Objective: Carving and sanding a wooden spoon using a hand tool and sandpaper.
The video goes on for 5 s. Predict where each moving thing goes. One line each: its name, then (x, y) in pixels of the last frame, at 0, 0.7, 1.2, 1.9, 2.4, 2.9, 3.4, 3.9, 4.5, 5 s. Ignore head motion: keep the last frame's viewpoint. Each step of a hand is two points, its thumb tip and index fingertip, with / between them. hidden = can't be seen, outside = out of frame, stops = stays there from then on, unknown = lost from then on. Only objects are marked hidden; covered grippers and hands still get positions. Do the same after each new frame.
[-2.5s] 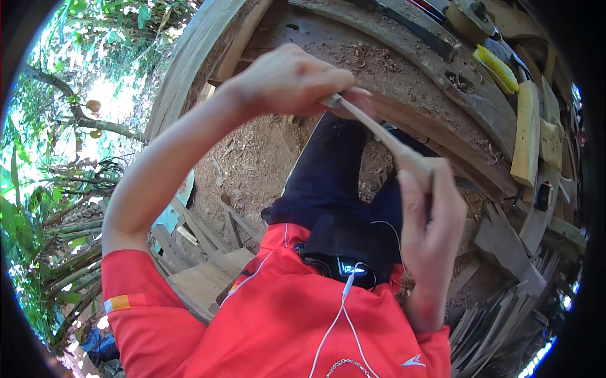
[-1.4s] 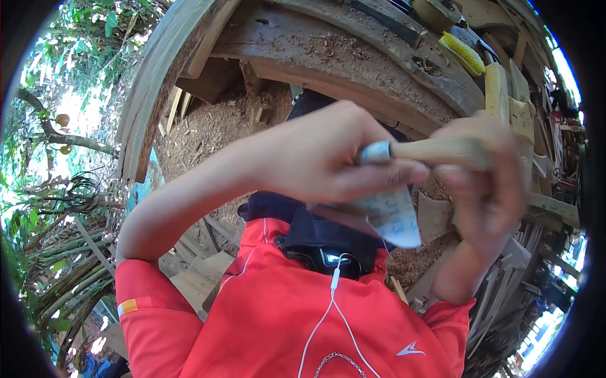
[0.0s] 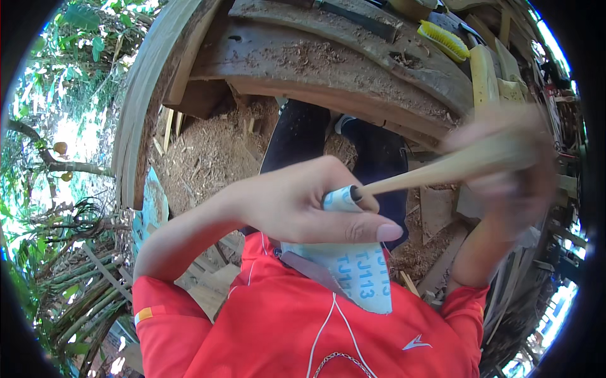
carved wooden spoon: (436, 173) (439, 156) (458, 144) (399, 100) (365, 73) (298, 53) (271, 63) (289, 96) (300, 114) (289, 135)
sandpaper sheet with blue printed backing: (350, 260) (376, 232) (394, 197) (374, 118) (355, 75) (293, 50) (256, 68) (282, 93) (297, 101) (284, 127)
left hand: (386, 238)/(364, 242) (381, 206)/(370, 210) (380, 179)/(374, 178) (374, 111)/(341, 123) (330, 60)/(299, 66) (281, 39)/(252, 52) (238, 61)/(221, 59) (279, 74)/(255, 78) (277, 103)/(276, 88) (269, 121)/(261, 111)
right hand: (399, 217)/(384, 163) (388, 201)/(397, 131) (525, 152)/(508, 88) (477, 85)/(462, 54) (385, 72)/(358, 63) (317, 36)/(298, 50) (327, 26)/(296, 63) (315, 83)/(310, 119) (315, 127)/(315, 112) (288, 149)/(302, 130)

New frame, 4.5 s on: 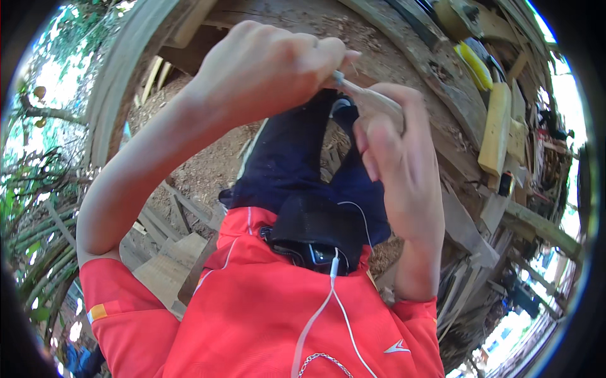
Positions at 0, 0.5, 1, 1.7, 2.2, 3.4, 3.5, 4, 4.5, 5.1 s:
carved wooden spoon: (358, 94) (334, 113) (330, 118) (358, 104) (327, 115) (403, 131) (412, 134) (429, 139) (478, 118) (462, 101)
sandpaper sheet with blue printed backing: (336, 77) (315, 101) (304, 83) (307, 68) (308, 94) (281, 41) (303, 51) (362, 175) (433, 56) (428, 40)
left hand: (311, 73)/(319, 57) (299, 89)/(294, 76) (296, 77)/(303, 65) (306, 68)/(329, 58) (310, 84)/(319, 74) (276, 36)/(263, 29) (300, 36)/(274, 31) (392, 135)/(388, 105) (438, 43)/(429, 11) (465, 119)/(460, 108)
right hand: (381, 116)/(367, 98) (335, 129)/(347, 112) (366, 131)/(342, 152) (398, 113)/(360, 143) (359, 110)/(338, 143) (411, 179)/(436, 163) (420, 185)/(446, 168) (434, 202)/(454, 177) (481, 175)/(469, 144) (463, 144)/(450, 137)

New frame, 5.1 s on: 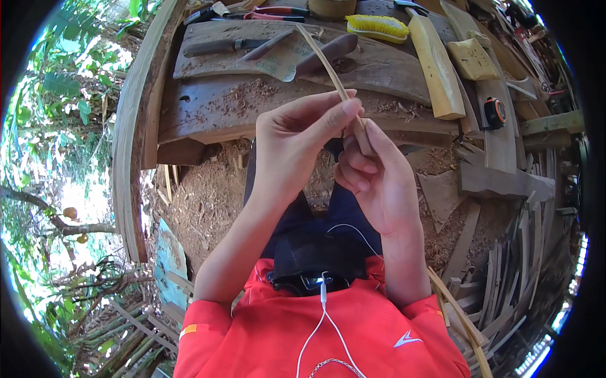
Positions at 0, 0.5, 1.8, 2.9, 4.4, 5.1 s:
carved wooden spoon: (339, 88) (325, 124) (292, 144) (256, 107) (328, 218) (372, 226)
sandpaper sheet with blue printed backing: (295, 57) (295, 57) (295, 57) (366, 128) (365, 179) (357, 200)
left hand: (345, 105)/(348, 94) (278, 72)/(290, 66) (285, 155)/(307, 171) (295, 112)/(298, 111) (333, 230)/(349, 237) (377, 232)/(387, 270)
right hand: (376, 123)/(350, 130) (359, 159)/(351, 151) (302, 126)/(309, 107) (414, 86)/(350, 60) (406, 137)/(384, 104) (380, 138)/(310, 125)

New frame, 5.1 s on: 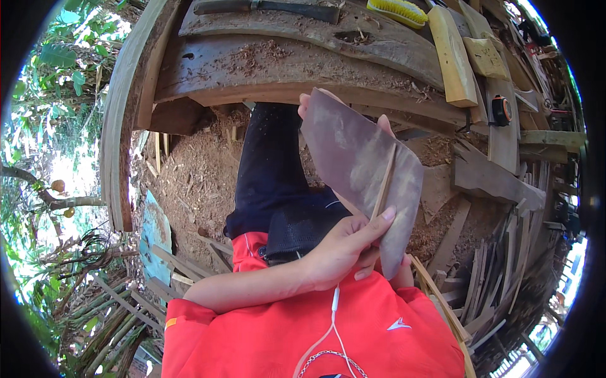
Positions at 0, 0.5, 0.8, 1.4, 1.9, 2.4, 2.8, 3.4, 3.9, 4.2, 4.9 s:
carved wooden spoon: (381, 200) (392, 219) (365, 221) (377, 211) (365, 207) (358, 219) (358, 202) (351, 188) (340, 158) (349, 162) (331, 167)
sandpaper sheet with blue printed backing: (369, 170) (388, 176) (401, 175) (410, 184) (396, 188) (381, 184) (381, 172) (400, 167) (407, 179) (424, 176) (404, 161)
left hand: (385, 207)/(393, 248) (397, 224)/(377, 257) (371, 238)/(372, 233) (368, 214)/(386, 163) (363, 210)/(370, 157) (359, 211)/(362, 157) (354, 200)/(356, 145) (347, 204)/(346, 181) (342, 168)/(332, 158) (343, 180)/(334, 169) (343, 166)/(322, 148)
right hand: (397, 110)/(324, 88) (390, 124)/(343, 98) (411, 129)/(386, 96) (401, 157)/(398, 123) (401, 129)/(386, 116) (372, 140)/(360, 112) (371, 137)/(357, 107) (428, 130)/(379, 97) (427, 123)/(390, 131) (427, 110)/(420, 144) (391, 102)/(390, 138)

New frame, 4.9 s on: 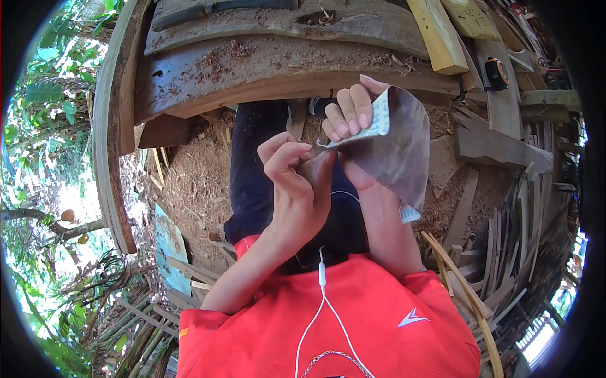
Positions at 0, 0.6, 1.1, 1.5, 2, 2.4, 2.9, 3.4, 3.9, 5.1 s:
carved wooden spoon: (314, 163) (329, 161) (334, 148) (338, 163) (336, 164) (330, 165) (339, 159) (344, 170) (339, 168) (352, 190)
sandpaper sheet with blue printed backing: (390, 146) (400, 139) (402, 136) (411, 142) (419, 145) (413, 143) (417, 138) (423, 139) (418, 142) (451, 190)
left hand: (329, 159)/(300, 145) (328, 169)/(314, 135) (333, 158)/(322, 156) (339, 171)/(331, 165) (324, 153)/(336, 164) (324, 156)/(331, 176) (342, 167)/(332, 152) (338, 175)/(346, 176) (329, 149)/(334, 182) (341, 158)/(343, 199)
right hand: (369, 82)/(372, 122) (377, 71)/(393, 119) (385, 64)/(391, 107) (387, 67)/(408, 121) (396, 60)/(416, 119) (389, 67)/(409, 121) (403, 71)/(413, 117) (403, 72)/(417, 118) (405, 73)/(414, 119) (434, 73)/(445, 172)

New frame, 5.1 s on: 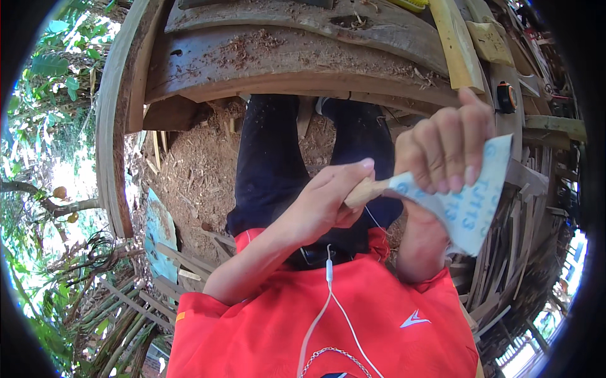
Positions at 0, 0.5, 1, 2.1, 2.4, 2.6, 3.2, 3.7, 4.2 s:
carved wooden spoon: (367, 190) (385, 196) (390, 141) (378, 170) (381, 156) (402, 160) (378, 194) (383, 195) (392, 168)
sandpaper sheet with blue printed backing: (464, 198) (485, 197) (398, 129) (441, 140) (455, 143) (453, 136) (442, 164) (449, 162) (463, 155)
left hand: (360, 159)/(358, 198) (386, 201)/(383, 185) (355, 149)/(361, 184) (372, 193)/(360, 175) (355, 182)/(346, 170) (361, 197)/(352, 180) (377, 206)/(369, 188) (378, 209)/(372, 191) (362, 185)/(359, 167)
right hand: (460, 93)/(461, 181) (491, 83)/(489, 167) (374, 143)/(406, 108) (432, 133)/(441, 101) (412, 95)/(435, 93) (412, 78)/(436, 75) (417, 72)/(445, 65) (436, 107)/(470, 99) (444, 117)/(480, 107)

